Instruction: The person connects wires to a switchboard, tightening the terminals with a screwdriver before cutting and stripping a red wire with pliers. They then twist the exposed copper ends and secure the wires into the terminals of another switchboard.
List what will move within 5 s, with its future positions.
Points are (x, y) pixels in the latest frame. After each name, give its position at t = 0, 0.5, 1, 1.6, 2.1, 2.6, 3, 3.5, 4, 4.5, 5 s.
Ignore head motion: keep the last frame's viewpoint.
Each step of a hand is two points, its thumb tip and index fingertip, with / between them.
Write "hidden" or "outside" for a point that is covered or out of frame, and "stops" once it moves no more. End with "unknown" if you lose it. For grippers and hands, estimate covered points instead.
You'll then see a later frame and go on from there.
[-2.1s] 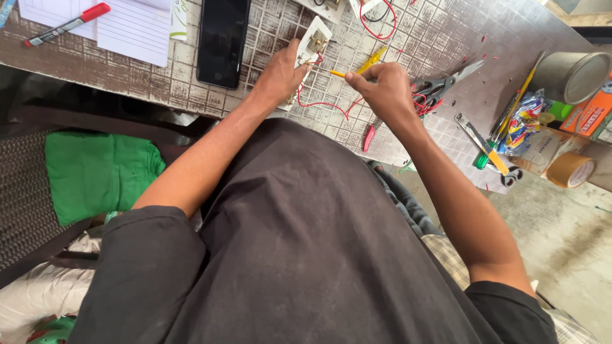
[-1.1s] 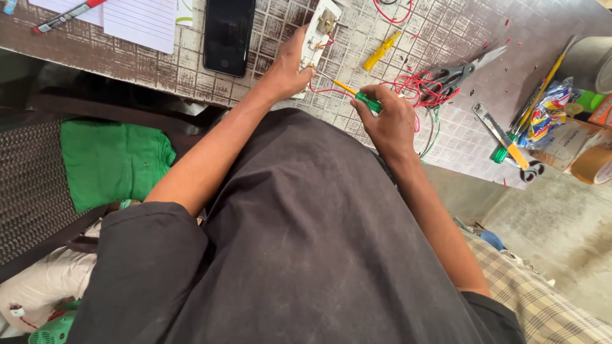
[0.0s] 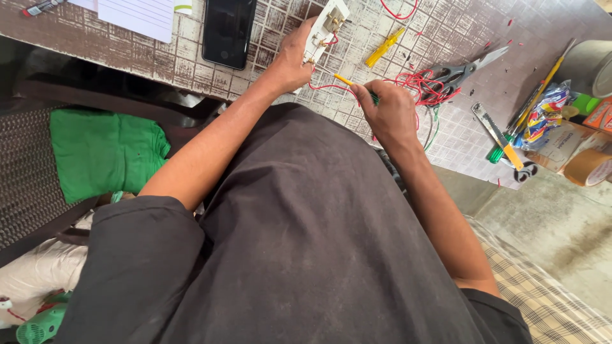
white switchboard with red wiring: (321, 38) (321, 38) (322, 38) (323, 37) (335, 33) (325, 35) (330, 34) (314, 33) (306, 24) (311, 24) (310, 29)
green-handled screwdriver with yellow shaft: (351, 84) (348, 84) (348, 83) (354, 82) (363, 73) (380, 51) (387, 50) (394, 73) (411, 87) stops
tangled length of red wire: (421, 87) (421, 87) (421, 87) (421, 87) (421, 87) (421, 87) (421, 87) (421, 87) (421, 87) (409, 98) (410, 88)
left hand: (309, 60)/(318, 17) (311, 61)/(319, 18) (312, 60)/(321, 16) (310, 60)/(320, 16) (324, 54)/(333, 11) (316, 56)/(323, 13) (319, 56)/(329, 12) (312, 51)/(305, 23) (293, 17)/(302, 14) (296, 20)/(306, 18) (298, 24)/(301, 16)
right hand: (352, 89)/(363, 90) (352, 88)/(364, 90) (353, 89)/(363, 91) (352, 92)/(363, 84) (364, 82)/(375, 83) (360, 86)/(356, 77) (356, 81)/(356, 77) (373, 79)/(377, 77) (343, 106)/(354, 93) (329, 121)/(324, 104) (374, 106)/(368, 98)

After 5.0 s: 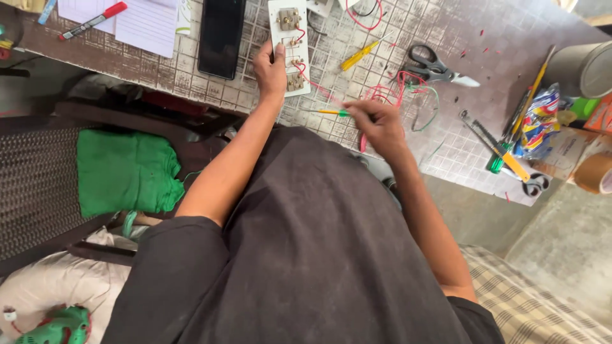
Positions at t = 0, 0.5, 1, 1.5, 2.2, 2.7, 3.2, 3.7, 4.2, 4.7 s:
green-handled screwdriver with yellow shaft: (337, 113) (337, 113) (283, 135) (268, 118) (416, 118) stops
tangled length of red wire: (387, 96) (365, 102) (368, 96) (366, 95) (366, 96) (394, 74) (381, 92) (383, 40) (373, 76) (399, 64)
left hand: (280, 45)/(284, 39) (280, 51)/(258, 28) (258, 127)/(247, 119) (233, 126)/(229, 123) (325, 85)/(317, 68) (261, 64)/(274, 74) (275, 97)/(279, 115) (297, 121)/(301, 101) (304, 80)/(306, 82) (294, 80)/(292, 72)
right hand: (351, 111)/(345, 105) (313, 136)/(306, 131) (314, 121)/(315, 119) (316, 127)/(313, 121) (322, 123)/(321, 121) (339, 103)/(353, 98) (370, 94)/(366, 88) (345, 56)/(324, 62) (317, 132)/(306, 118) (334, 98)/(330, 87)

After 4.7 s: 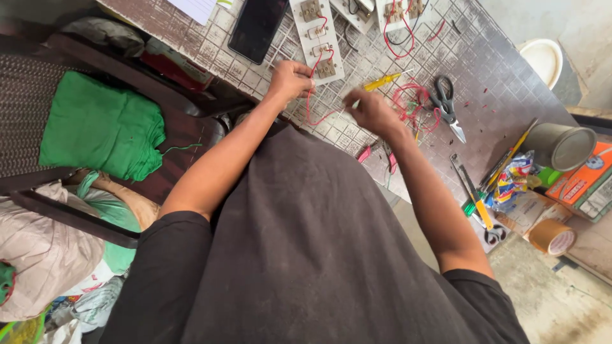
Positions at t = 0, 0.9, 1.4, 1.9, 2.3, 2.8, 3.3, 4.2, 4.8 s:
black-handled scissors: (446, 108) (446, 108) (446, 108) (446, 108) (446, 108) (446, 108) (446, 115) (397, 156) (336, 107)
tangled length of red wire: (411, 103) (393, 112) (370, 114) (363, 109) (399, 117) (407, 124) (395, 120) (370, 109) (369, 108)
left hand: (312, 83)/(312, 76) (305, 78)/(305, 67) (307, 87)/(310, 86) (299, 91)/(305, 90) (308, 79)/(310, 64) (325, 82)/(324, 77) (326, 91)/(323, 87) (321, 76)/(319, 75) (321, 83)/(322, 78)
right hand: (346, 112)/(345, 101) (330, 113)/(339, 107) (328, 68)/(333, 70) (323, 68)/(325, 66) (323, 74)/(329, 71) (368, 66)/(371, 68) (458, 94)/(463, 115) (398, 168)/(401, 146) (330, 117)/(334, 104)

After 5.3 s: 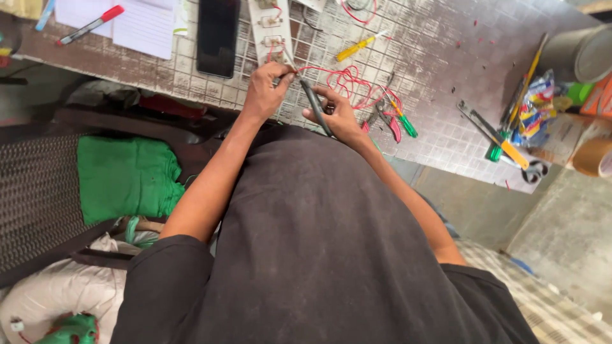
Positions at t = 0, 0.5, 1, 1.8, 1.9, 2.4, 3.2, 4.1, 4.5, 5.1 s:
black-handled scissors: (312, 100) (389, 78) (459, 73) stops
red-handled pliers: (382, 118) (382, 118) (382, 118) (452, 131) (454, 123) (412, 144) (311, 87) (304, 89) (304, 90) (298, 89)
left hand: (292, 75)/(293, 70) (293, 73)/(290, 70) (289, 60)/(290, 55) (287, 63)/(293, 54) (288, 64)/(293, 55) (288, 68)/(287, 61) (279, 63)/(281, 59) (279, 69)/(280, 63) (278, 70)/(281, 68) (274, 68)/(277, 67)
right hand: (306, 115)/(311, 91) (382, 95)/(399, 81) (353, 145)/(394, 113) (443, 133)/(461, 131) (462, 132)/(465, 129) (416, 118)/(415, 111) (323, 116)/(314, 72) (313, 112)/(310, 77) (311, 115)/(312, 85) (313, 116)/(300, 96)

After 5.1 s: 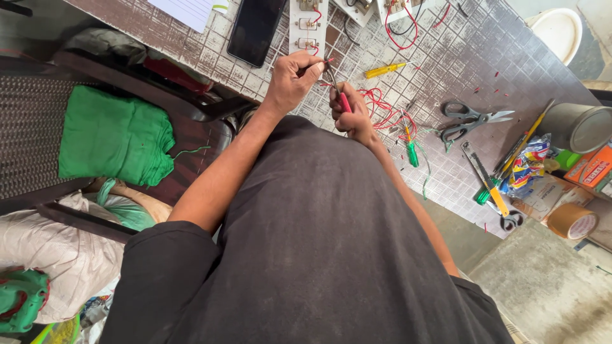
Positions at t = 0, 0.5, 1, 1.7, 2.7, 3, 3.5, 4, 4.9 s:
red-handled pliers: (339, 93) (420, 71) (434, 92) stops
tangled length of red wire: (381, 110) (381, 110) (400, 121) (401, 107) (417, 115) (420, 134) (443, 138) (394, 154) (350, 130)
left hand: (322, 66)/(325, 66) (308, 67)/(314, 54) (330, 93)/(325, 82) (375, 55)/(376, 62) (403, 89)/(403, 87) (403, 123)/(397, 120) (362, 30)/(358, 28) (302, 9)/(310, 12) (325, 5)/(319, 8)
right hand: (342, 123)/(335, 100) (398, 82)/(435, 57) (352, 89)/(356, 88) (389, 108)/(393, 96) (420, 115)/(425, 121) (420, 114)/(421, 120) (449, 133)/(451, 107) (378, 140)/(384, 150) (319, 80)/(314, 90)

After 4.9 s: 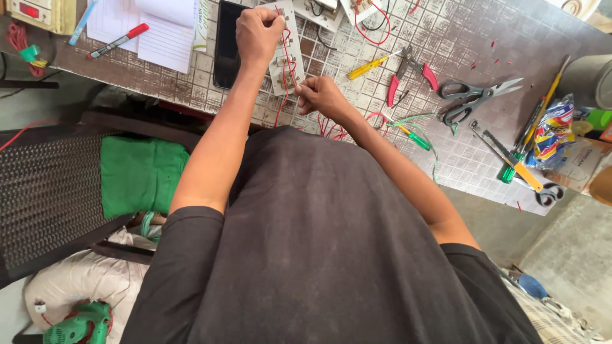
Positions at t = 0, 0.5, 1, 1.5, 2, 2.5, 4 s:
red-handled pliers: (409, 71) (409, 71) (409, 71) (409, 71) (416, 64) (454, 136) (434, 117)
tangled length of red wire: (337, 128) (352, 126) (353, 127) (357, 131) (396, 108) (439, 94) (476, 66)
left hand: (281, 15)/(278, 20) (282, 14)/(273, 21) (284, 15)/(274, 23) (337, 100)/(337, 101) (362, 90)/(361, 94) (407, 79)/(404, 77) (395, 77)/(400, 74)
right hand: (298, 87)/(297, 97) (296, 95)/(297, 105) (301, 99)/(298, 108) (343, 107)/(340, 114) (386, 88)/(434, 55) (456, 153)/(424, 118) (399, 146)/(419, 100)

